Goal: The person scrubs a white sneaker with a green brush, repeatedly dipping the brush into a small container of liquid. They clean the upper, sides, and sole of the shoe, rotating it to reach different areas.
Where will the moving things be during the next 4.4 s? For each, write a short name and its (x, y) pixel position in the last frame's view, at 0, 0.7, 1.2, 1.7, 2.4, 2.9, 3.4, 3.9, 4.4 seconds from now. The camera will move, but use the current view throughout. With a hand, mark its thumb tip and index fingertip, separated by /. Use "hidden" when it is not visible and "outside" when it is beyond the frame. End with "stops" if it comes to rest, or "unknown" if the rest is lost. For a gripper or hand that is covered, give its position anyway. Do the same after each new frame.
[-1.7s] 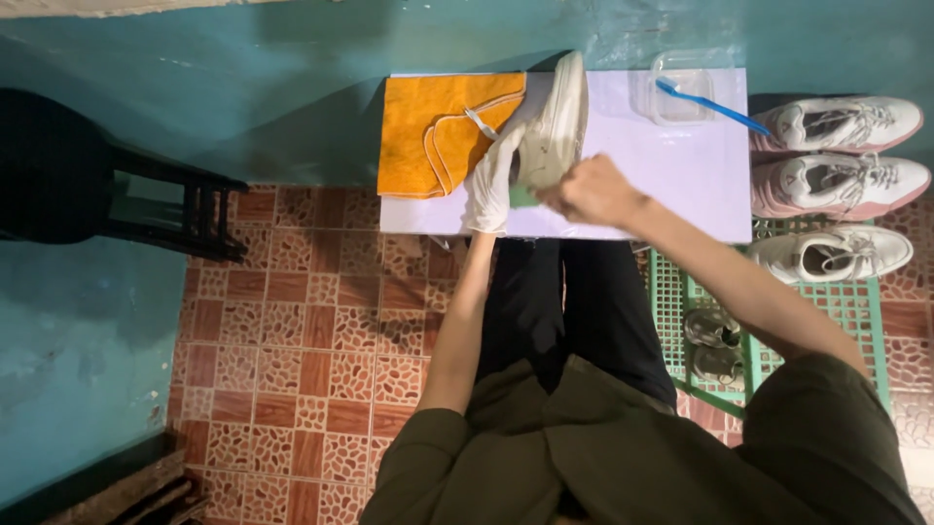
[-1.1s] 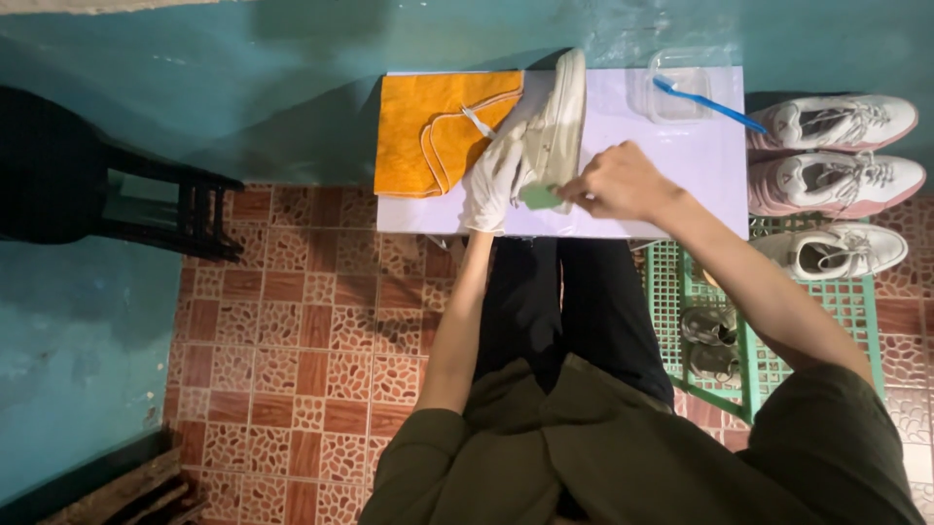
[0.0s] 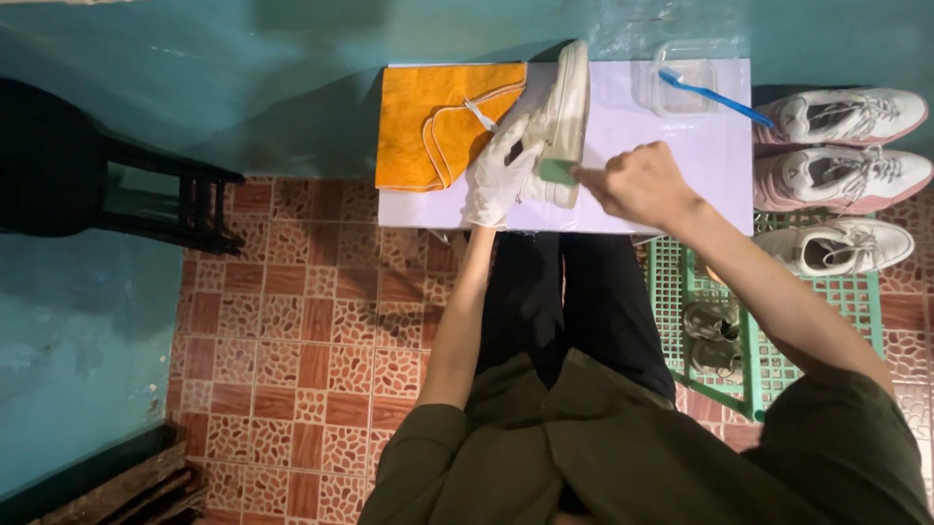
green scrub brush: (578, 175) (582, 155) (599, 94) (718, 84) (723, 80) (735, 84) (728, 98) (728, 107) (741, 100)
left hand: (543, 148)/(525, 120) (540, 148)/(526, 117) (541, 142)/(532, 119) (584, 201)/(576, 162) (575, 198)/(557, 139) (543, 179)/(503, 131) (558, 177)/(502, 123) (555, 187)/(518, 125) (558, 183)/(511, 122)
right hand: (589, 182)/(585, 185) (593, 165)/(587, 163) (602, 111)/(598, 99) (719, 97)/(719, 80) (742, 80)/(735, 89) (740, 95)/(740, 82) (731, 113)/(732, 102) (733, 118)/(732, 109) (751, 108)/(740, 99)

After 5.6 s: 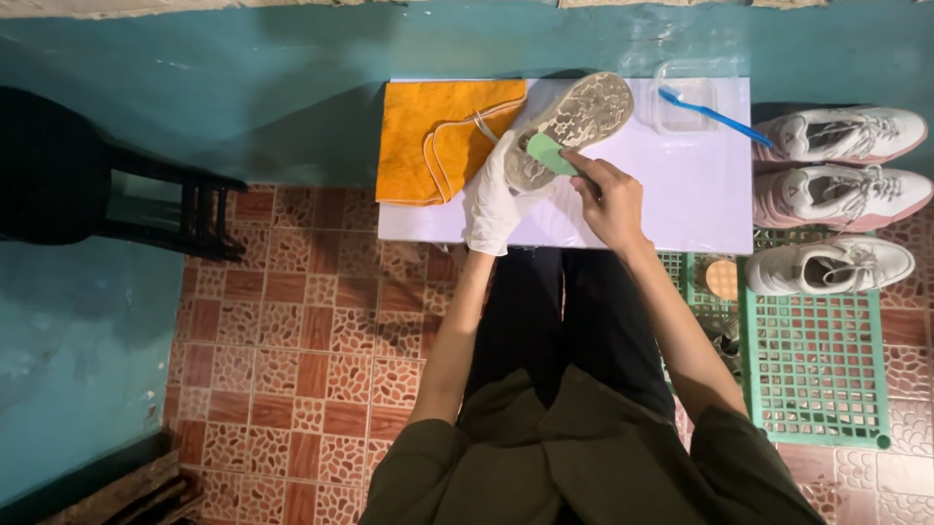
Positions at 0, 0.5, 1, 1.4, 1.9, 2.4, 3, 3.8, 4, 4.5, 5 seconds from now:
green scrub brush: (566, 163) (556, 164) (561, 163) (729, 84) (727, 85) (735, 90) (576, 164) (570, 168) (571, 152) (559, 167) (565, 170)
right hand: (572, 175)/(564, 155) (562, 177)/(557, 177) (570, 178)/(564, 179) (738, 89)/(731, 77) (744, 93)/(729, 87) (748, 94)/(736, 84) (579, 175)/(578, 160) (575, 180)/(574, 167) (571, 165)/(571, 150) (561, 182)/(559, 163) (567, 183)/(566, 167)

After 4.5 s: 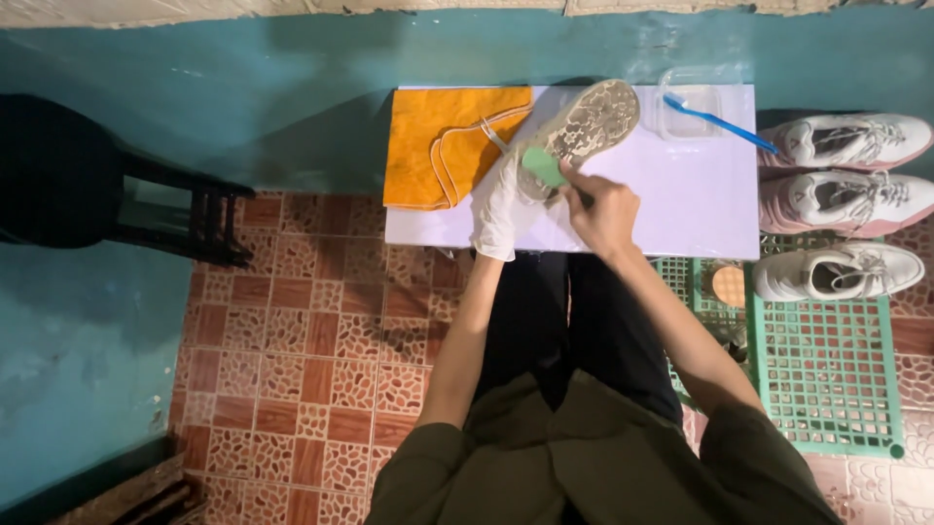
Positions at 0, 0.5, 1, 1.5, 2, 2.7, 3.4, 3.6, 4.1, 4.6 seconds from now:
green scrub brush: (560, 178) (567, 181) (576, 151) (571, 158) (553, 180) (565, 168) (557, 196) (560, 175) (557, 179) (554, 181)
left hand: (544, 190)/(520, 144) (561, 199)/(516, 147) (564, 197)/(518, 142) (556, 194)/(515, 139) (531, 185)/(515, 142) (546, 191)/(516, 143) (552, 189)/(513, 141) (557, 190)/(517, 144) (557, 191)/(518, 144) (543, 185)/(518, 144)
right hand: (563, 192)/(561, 174) (568, 193)/(568, 177) (581, 163)/(578, 144) (572, 171)/(570, 153) (560, 192)/(554, 174) (570, 180)/(566, 163) (562, 204)/(557, 192) (564, 185)/(560, 175) (559, 188)/(556, 180) (558, 193)/(554, 180)

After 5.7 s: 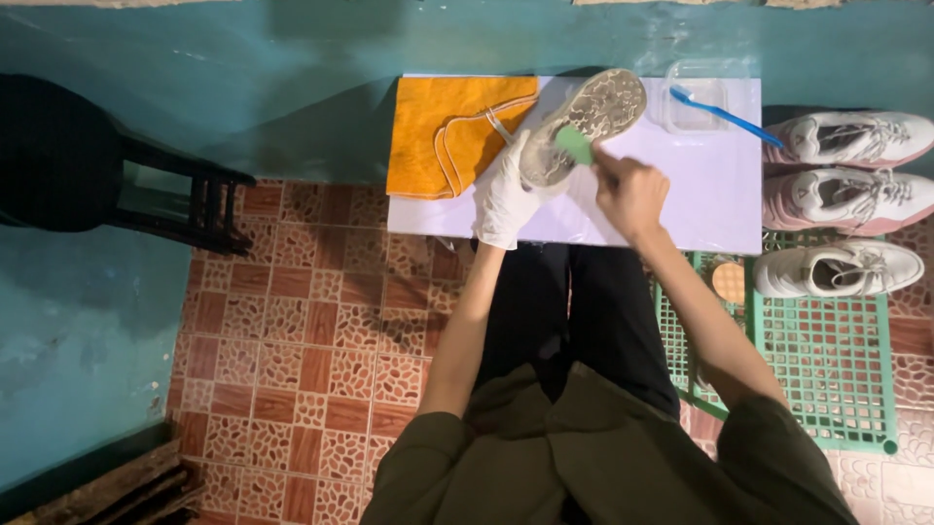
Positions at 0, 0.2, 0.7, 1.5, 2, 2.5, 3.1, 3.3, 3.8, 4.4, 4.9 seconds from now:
green scrub brush: (590, 156) (589, 147) (581, 164) (610, 147) (581, 165) (561, 182) (559, 173) (547, 167) (544, 168) (558, 175) (563, 173)
left hand: (564, 181)/(521, 129) (558, 180)/(520, 128) (548, 178)/(520, 131) (564, 180)/(520, 128) (557, 173)/(514, 123) (554, 174)/(514, 126) (553, 175)/(517, 135) (546, 169)/(517, 133) (541, 168)/(513, 127) (552, 175)/(517, 132) (551, 174)/(518, 132)
right hand: (595, 170)/(593, 153) (589, 160)/(587, 144) (585, 178)/(583, 161) (611, 162)/(608, 150) (585, 179)/(582, 169) (569, 194)/(563, 184) (565, 184)/(561, 176) (549, 176)/(545, 170) (549, 179)/(545, 172) (562, 186)/(560, 185) (568, 184)/(565, 180)

